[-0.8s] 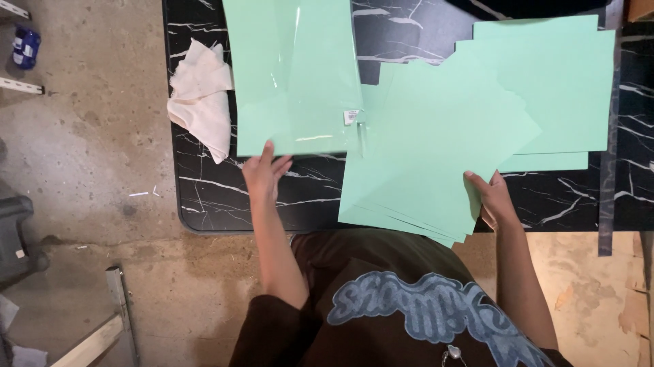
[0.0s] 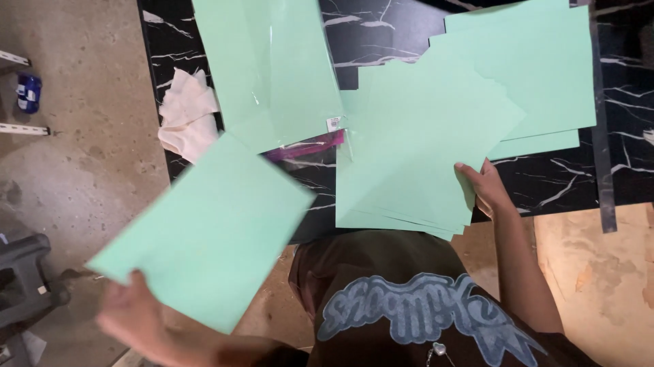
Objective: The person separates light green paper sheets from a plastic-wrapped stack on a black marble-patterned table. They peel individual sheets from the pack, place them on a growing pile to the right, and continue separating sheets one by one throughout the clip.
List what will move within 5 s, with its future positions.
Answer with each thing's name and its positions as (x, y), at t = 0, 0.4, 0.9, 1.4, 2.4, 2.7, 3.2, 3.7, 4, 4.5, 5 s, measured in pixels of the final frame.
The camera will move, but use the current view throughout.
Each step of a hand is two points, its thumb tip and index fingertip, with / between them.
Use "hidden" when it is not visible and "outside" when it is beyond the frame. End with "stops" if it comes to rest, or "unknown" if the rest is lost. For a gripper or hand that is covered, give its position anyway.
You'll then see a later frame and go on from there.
light green paper sheet: (204, 232) (312, 88) (421, 140) (421, 140) (421, 140) (421, 140) hidden hidden hidden hidden hidden
light green paper sheet: (266, 61) (266, 61) (266, 61) (271, 68) (278, 104) (227, 222) (437, 108) (420, 137) stops
left hand: (130, 267)/(132, 267) (375, 174)/(376, 143) (420, 207)/(419, 190) (261, 146)/(274, 152) (250, 180)/(253, 174) (146, 242)/(165, 224) (438, 176)/(442, 171) (408, 166)/(410, 154) (265, 147)/(259, 158) (271, 141)/(272, 136) (271, 144)/(281, 148)
right hand: (458, 165)/(462, 158) (458, 164)/(462, 158) (468, 166)/(468, 162) (467, 156)/(472, 158) (465, 161)/(469, 161) (463, 162)/(468, 162) (474, 161)/(467, 164) (461, 162)/(465, 160) (475, 157)/(482, 159) (468, 160)/(466, 160) (468, 159)/(467, 159)

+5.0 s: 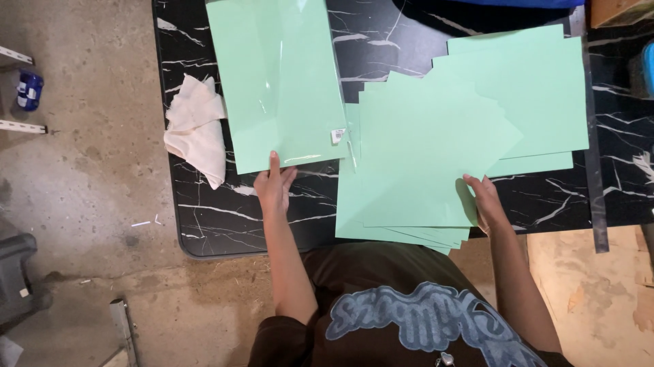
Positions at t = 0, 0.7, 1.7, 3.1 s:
light green paper sheet: (278, 84) (284, 124) (419, 156) (415, 157)
left hand: (274, 154)/(283, 159) (265, 192)/(266, 190) (418, 210)/(417, 204) (266, 144)/(270, 153)
right hand: (465, 176)/(463, 176) (465, 175)/(466, 175) (477, 169)/(466, 176) (460, 178)/(457, 176)

